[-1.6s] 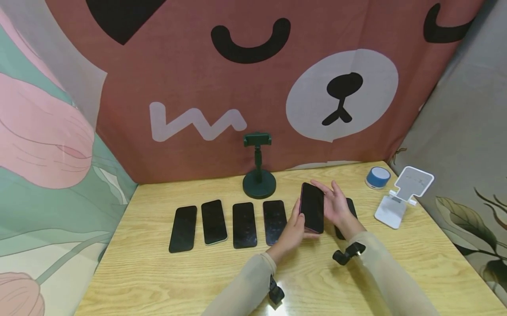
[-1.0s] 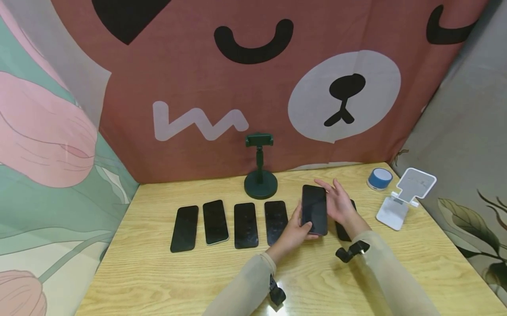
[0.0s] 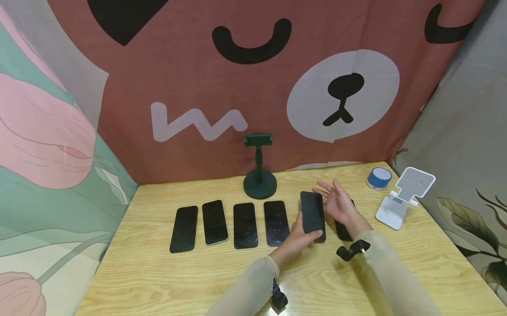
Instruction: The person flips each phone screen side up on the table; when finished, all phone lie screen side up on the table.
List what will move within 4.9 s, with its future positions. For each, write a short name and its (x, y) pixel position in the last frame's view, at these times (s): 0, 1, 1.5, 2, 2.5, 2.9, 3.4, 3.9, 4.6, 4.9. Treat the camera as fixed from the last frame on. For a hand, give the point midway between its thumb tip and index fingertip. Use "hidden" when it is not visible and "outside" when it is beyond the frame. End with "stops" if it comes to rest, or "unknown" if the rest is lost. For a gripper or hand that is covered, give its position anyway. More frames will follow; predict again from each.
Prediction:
left hand: (312, 221) (310, 223) (310, 224) (311, 224) (311, 223) (312, 222) (329, 221) (345, 218) (345, 226) (347, 227)
right hand: (326, 179) (322, 184) (322, 184) (323, 187) (324, 188) (325, 187) (337, 178) (357, 177) (357, 185) (354, 187)

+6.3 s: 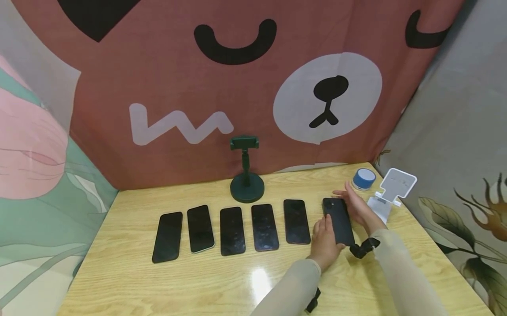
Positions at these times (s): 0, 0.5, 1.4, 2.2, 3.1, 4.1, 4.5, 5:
black smartphone: (338, 221) (338, 222) (333, 215) (330, 209) (330, 211) (330, 208) (327, 204) (325, 212)
left hand: (339, 229) (339, 230) (332, 221) (328, 215) (330, 217) (335, 216) (327, 211) (319, 210)
right hand: (342, 188) (341, 194) (340, 188) (342, 182) (335, 180) (340, 181) stops

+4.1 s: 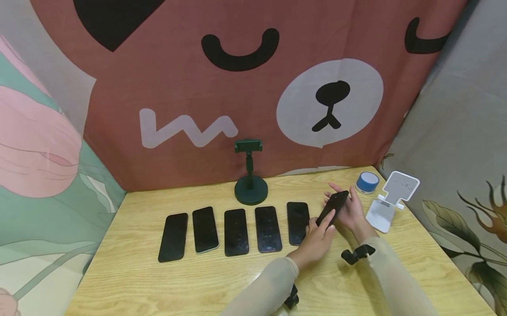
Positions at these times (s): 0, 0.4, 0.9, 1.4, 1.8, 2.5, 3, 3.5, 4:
black smartphone: (332, 209) (329, 205) (327, 213) (328, 213) (331, 215) (332, 219) stops
left hand: (337, 218) (329, 213) (322, 212) (322, 215) (328, 222) (334, 230) stops

